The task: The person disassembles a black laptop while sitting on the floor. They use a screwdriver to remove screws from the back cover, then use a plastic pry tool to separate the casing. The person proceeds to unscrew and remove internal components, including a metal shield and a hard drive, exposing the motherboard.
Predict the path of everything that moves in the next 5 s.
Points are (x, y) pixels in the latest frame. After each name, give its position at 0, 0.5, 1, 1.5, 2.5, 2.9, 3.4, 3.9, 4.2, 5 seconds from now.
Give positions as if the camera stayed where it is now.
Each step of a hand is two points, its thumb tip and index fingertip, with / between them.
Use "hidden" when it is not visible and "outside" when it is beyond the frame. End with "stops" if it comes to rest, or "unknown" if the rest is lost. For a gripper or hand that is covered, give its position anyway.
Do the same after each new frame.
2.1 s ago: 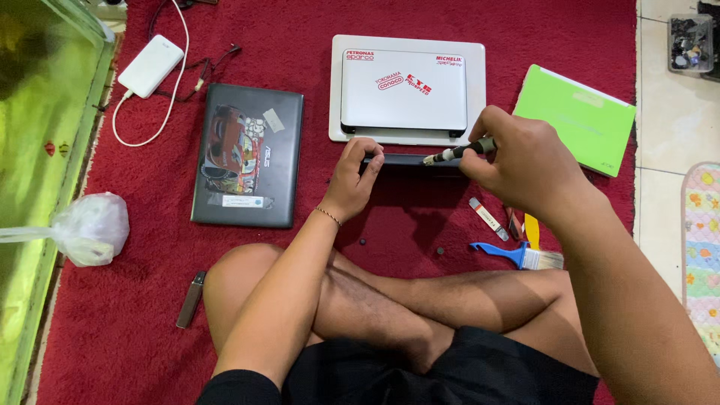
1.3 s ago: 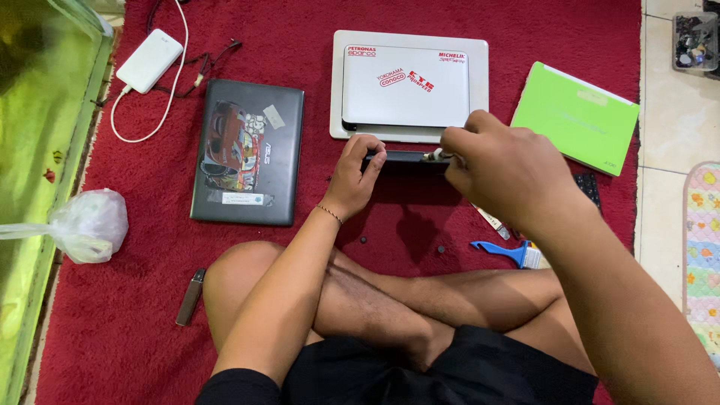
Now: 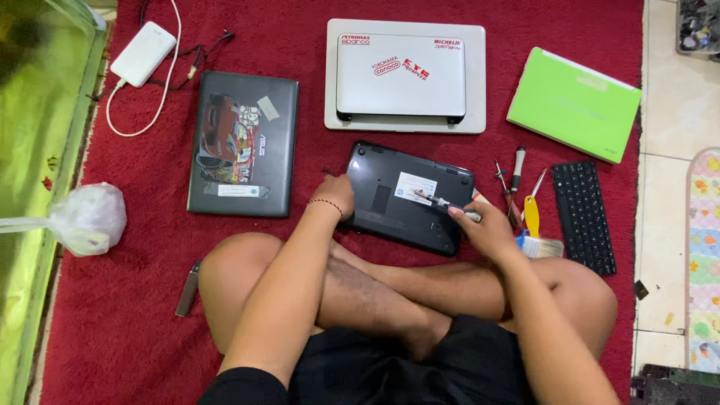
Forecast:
black HP laptop: (406, 198) (414, 189) (421, 155) (421, 150) (411, 145) stops
black and grey screwdriver: (446, 206) (477, 183) (490, 123) (474, 147) (450, 149) (431, 144) (422, 141) (418, 137) (416, 139) (451, 140)
left hand: (351, 197)/(347, 190) (352, 180)/(346, 184) (370, 132)/(366, 130) (396, 154)/(391, 152) (399, 150)/(394, 148) (400, 150)/(395, 148) stops
right hand: (449, 214)/(458, 213) (480, 194)/(483, 198) (490, 142)/(505, 151) (492, 134)/(506, 142) (454, 150)/(467, 144) (428, 143)/(452, 135) (437, 141)/(449, 121) (432, 131)/(437, 101) (427, 137)/(428, 105) (462, 146)/(468, 130)

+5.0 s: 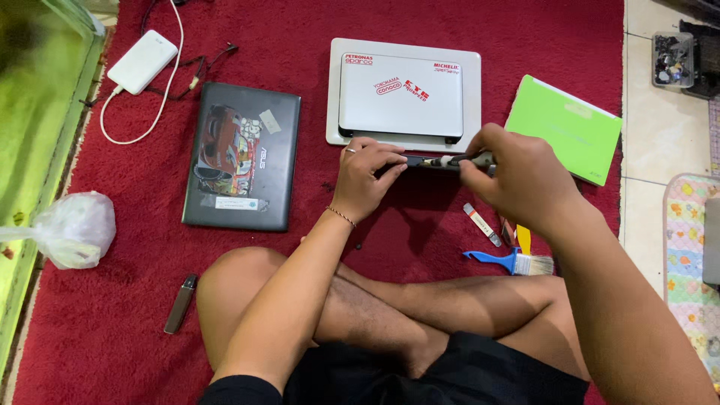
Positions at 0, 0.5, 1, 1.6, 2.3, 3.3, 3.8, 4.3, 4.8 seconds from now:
black HP laptop: (416, 163) (419, 163) (425, 164) (436, 163) (431, 161) stops
black and grey screwdriver: (459, 161) (454, 159) (499, 157) (504, 166) (473, 164) (486, 163) (487, 161) (492, 163) (493, 164)
right hand: (470, 167)/(476, 152) (470, 164)/(475, 153) (507, 161)/(517, 156) (515, 171)/(524, 164) (484, 165)/(505, 166) (499, 169)/(495, 133) (505, 168)/(503, 140) (506, 170)/(505, 146) (509, 176)/(507, 151)

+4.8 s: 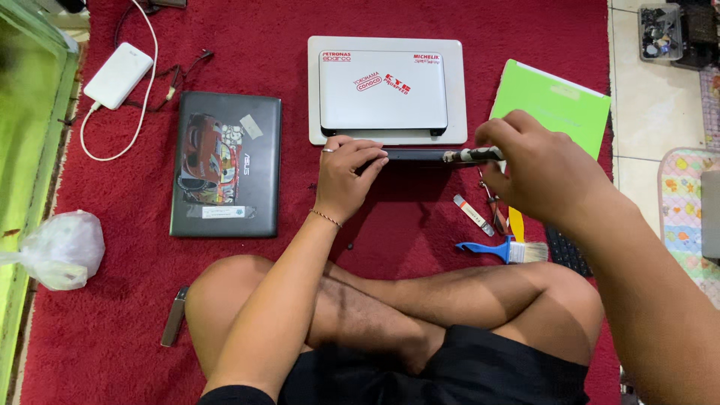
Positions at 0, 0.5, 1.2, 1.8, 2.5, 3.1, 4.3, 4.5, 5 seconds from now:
black and grey screwdriver: (472, 155) (479, 152) (438, 151) (528, 151) (530, 154) (526, 156) (517, 152) (512, 151) (520, 149)
right hand: (490, 167)/(486, 141) (488, 153)/(500, 143) (454, 148)/(461, 140) (534, 149)/(552, 146) (535, 156)/(554, 152) (533, 161)/(544, 153) (527, 152)/(536, 129) (525, 151)/(531, 114) (526, 155)/(524, 110)

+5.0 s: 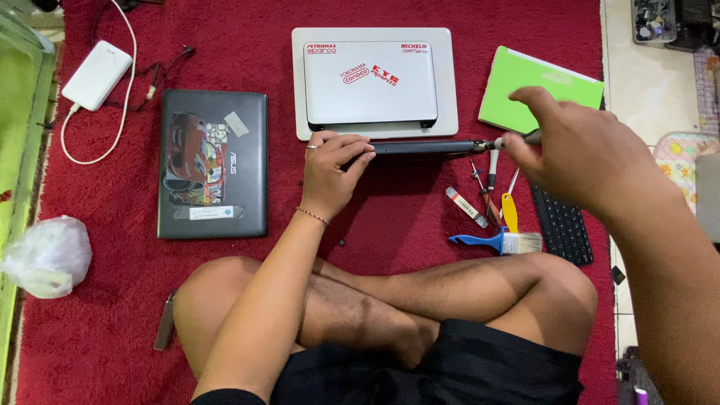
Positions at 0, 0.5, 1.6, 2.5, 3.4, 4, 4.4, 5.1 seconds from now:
black HP laptop: (407, 149) (407, 149) (401, 150) (401, 154) (382, 144) stops
black and grey screwdriver: (509, 142) (511, 144) (453, 153) (427, 153) (421, 101) (412, 90) (413, 89) (415, 96)
left hand: (372, 152)/(371, 150) (372, 152)/(372, 150) (373, 154)/(372, 152) (374, 155)/(372, 151) (300, 133)/(299, 130) (272, 184)/(278, 183) (285, 182)/(281, 182) (290, 159)/(288, 161)
right hand: (515, 148)/(512, 100) (520, 154)/(516, 105) (465, 161)/(470, 150) (443, 160)/(448, 148) (439, 123)/(434, 116) (445, 115)/(439, 108) (445, 116)/(439, 110) (439, 124)/(439, 115)

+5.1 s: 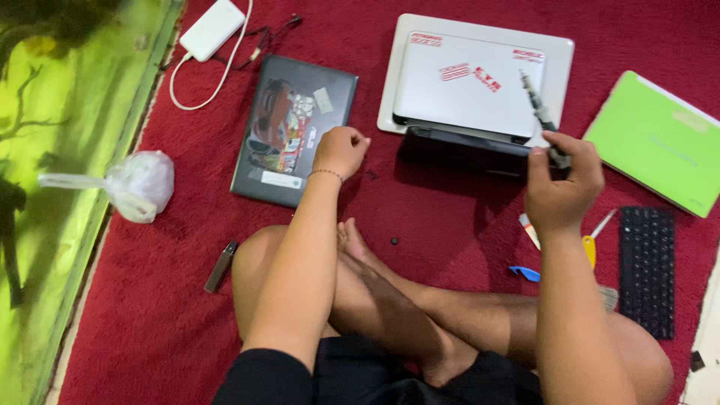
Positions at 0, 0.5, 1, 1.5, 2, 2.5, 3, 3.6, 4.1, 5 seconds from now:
black HP laptop: (470, 154) (487, 156) (452, 168) (445, 206) (450, 203) (448, 199) (448, 202) (457, 180) (459, 173) (459, 174)
black and grey screwdriver: (542, 114) (622, 207) (555, 213) stops
left hand: (368, 145)/(365, 147) (428, 155)/(423, 134) (398, 126)/(396, 138) (418, 179)/(401, 163) (411, 218)/(406, 211) (434, 287)/(444, 265) (435, 302)/(449, 258) (445, 295)/(449, 256) (390, 214)/(375, 189) (400, 243)/(397, 198)
right hand: (545, 146)/(549, 137) (603, 220)/(621, 206) (546, 208)/(545, 201) (468, 260)/(499, 224) (438, 252)/(443, 233) (447, 251)/(439, 235) (498, 163)/(497, 155) (524, 108)/(521, 95) (502, 245)/(515, 231) (529, 248)/(540, 220)

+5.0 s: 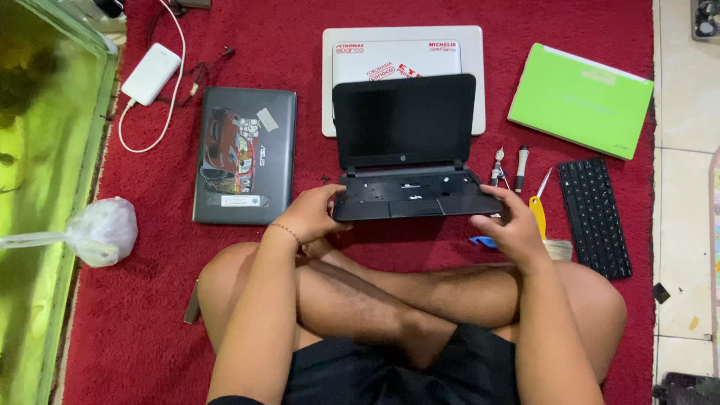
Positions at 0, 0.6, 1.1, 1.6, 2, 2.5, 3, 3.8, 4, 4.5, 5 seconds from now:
black HP laptop: (409, 163) (405, 200) (409, 187) (412, 185) (402, 186) (402, 186) (402, 186) (423, 183) (414, 181) stops
yellow plastic pry tool: (538, 215) (538, 215) (538, 215) (538, 215) (538, 215) (546, 216) (644, 193) (456, 205) (427, 206) (423, 210) (412, 209)
blue-handled paintbrush: (529, 246) (529, 246) (529, 246) (529, 246) (529, 246) (521, 248) (550, 237) (475, 249) stops
left hand: (357, 234)/(349, 194) (349, 254)/(350, 228) (342, 216)/(348, 195) (379, 218)/(384, 190) (522, 266)/(532, 260) (528, 216)/(541, 193) (549, 239)/(558, 227) (407, 211)/(407, 206) (396, 208)/(397, 206) stops
right hand: (476, 215)/(482, 188) (480, 234)/(485, 226) (484, 198)/(492, 194) (516, 232)/(523, 205) (551, 221)/(558, 202) (537, 233)/(543, 227) (639, 194)/(636, 199) (478, 211)/(476, 196) (456, 212)/(450, 202) (454, 211)/(446, 206) (460, 214)/(435, 205)

